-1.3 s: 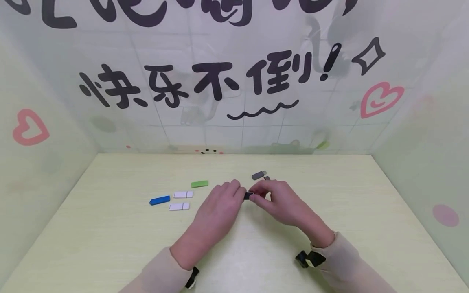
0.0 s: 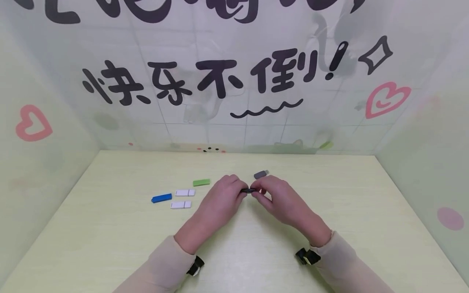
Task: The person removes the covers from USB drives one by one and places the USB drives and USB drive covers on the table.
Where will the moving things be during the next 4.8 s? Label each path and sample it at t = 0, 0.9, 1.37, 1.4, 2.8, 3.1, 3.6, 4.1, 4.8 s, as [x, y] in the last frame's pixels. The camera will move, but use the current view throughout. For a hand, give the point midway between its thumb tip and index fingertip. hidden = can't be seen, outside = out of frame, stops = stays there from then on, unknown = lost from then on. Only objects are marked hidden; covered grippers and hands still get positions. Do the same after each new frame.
black USB cover: [254, 190] [256, 193] [256, 193] [256, 193] [256, 194] [257, 195] [258, 193] [260, 192] [263, 190]

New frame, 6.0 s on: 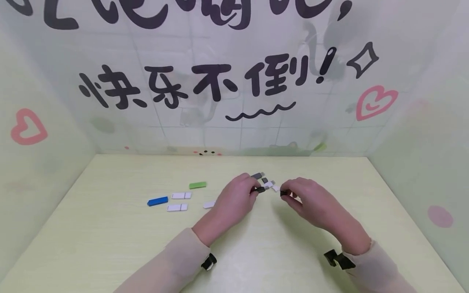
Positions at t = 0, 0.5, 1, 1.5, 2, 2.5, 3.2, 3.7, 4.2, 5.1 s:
black USB drive: [260, 190] [272, 189] [281, 190] [283, 192] [283, 193] [283, 193] [279, 195] stops
black USB cover: [285, 193] [294, 194] [298, 195] [298, 196] [299, 197] [297, 198] [293, 196] [291, 197] stops
left hand: [252, 192] [264, 190] [269, 190] [271, 192] [270, 194] [268, 196] [265, 191] [250, 194] [233, 195] [217, 194]
right hand: [275, 196] [285, 198] [288, 200] [289, 200] [289, 200] [288, 201] [287, 198] [285, 195] [283, 194] [283, 192]

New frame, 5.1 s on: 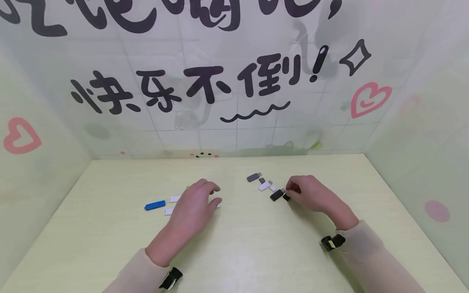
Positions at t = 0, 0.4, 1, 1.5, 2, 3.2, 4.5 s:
white USB drive: [208, 207] [208, 207] [208, 207] [208, 207] [211, 205] [226, 189] [237, 186]
white USB cover: [218, 205] [218, 205] [218, 205] [218, 205] [218, 204] [232, 189] [244, 186]
left hand: [213, 197] [207, 194] [203, 197] [204, 200] [205, 205] [219, 190] [231, 187]
right hand: [280, 192] [274, 191] [261, 195] [254, 196] [252, 194] [240, 188] [235, 189]

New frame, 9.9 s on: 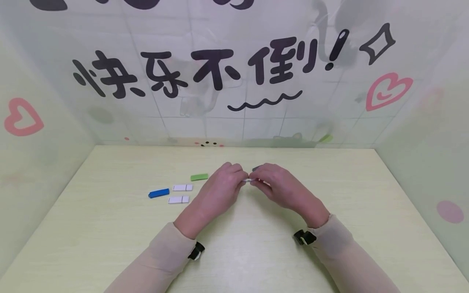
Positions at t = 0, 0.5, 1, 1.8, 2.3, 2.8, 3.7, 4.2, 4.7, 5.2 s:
white USB cover: [252, 180] [253, 181] [253, 181] [259, 180] [265, 184] [273, 193] [275, 199] [276, 199] [270, 190] hidden
left hand: [239, 182] [240, 182] [239, 182] [236, 179] [235, 177] [236, 175] [236, 173] [235, 174] [234, 173] [230, 174]
right hand: [244, 183] [244, 184] [245, 184] [250, 183] [259, 187] [266, 196] [270, 201] [270, 201] [264, 192] [252, 180]

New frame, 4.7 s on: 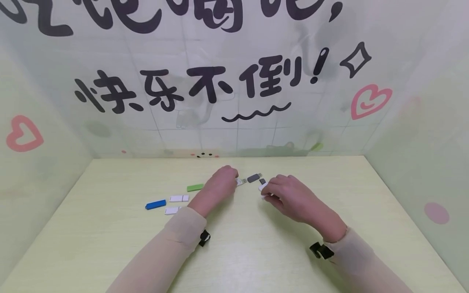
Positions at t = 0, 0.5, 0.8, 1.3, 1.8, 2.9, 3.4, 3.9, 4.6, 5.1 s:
white USB cover: [264, 196] hidden hidden hidden hidden [247, 186] stops
green USB drive: [195, 187] [195, 187] [195, 187] [195, 187] [195, 187] [195, 187] [195, 187] [201, 186] [204, 184] [211, 184]
left hand: [229, 180] [225, 182] [217, 191] [203, 199] [193, 196] [187, 184] [190, 184] [190, 188] [193, 186] [201, 188]
right hand: [258, 198] [246, 187] [241, 185] [239, 186] [239, 186] [252, 190] [262, 197] [267, 203] [267, 203] [264, 200]

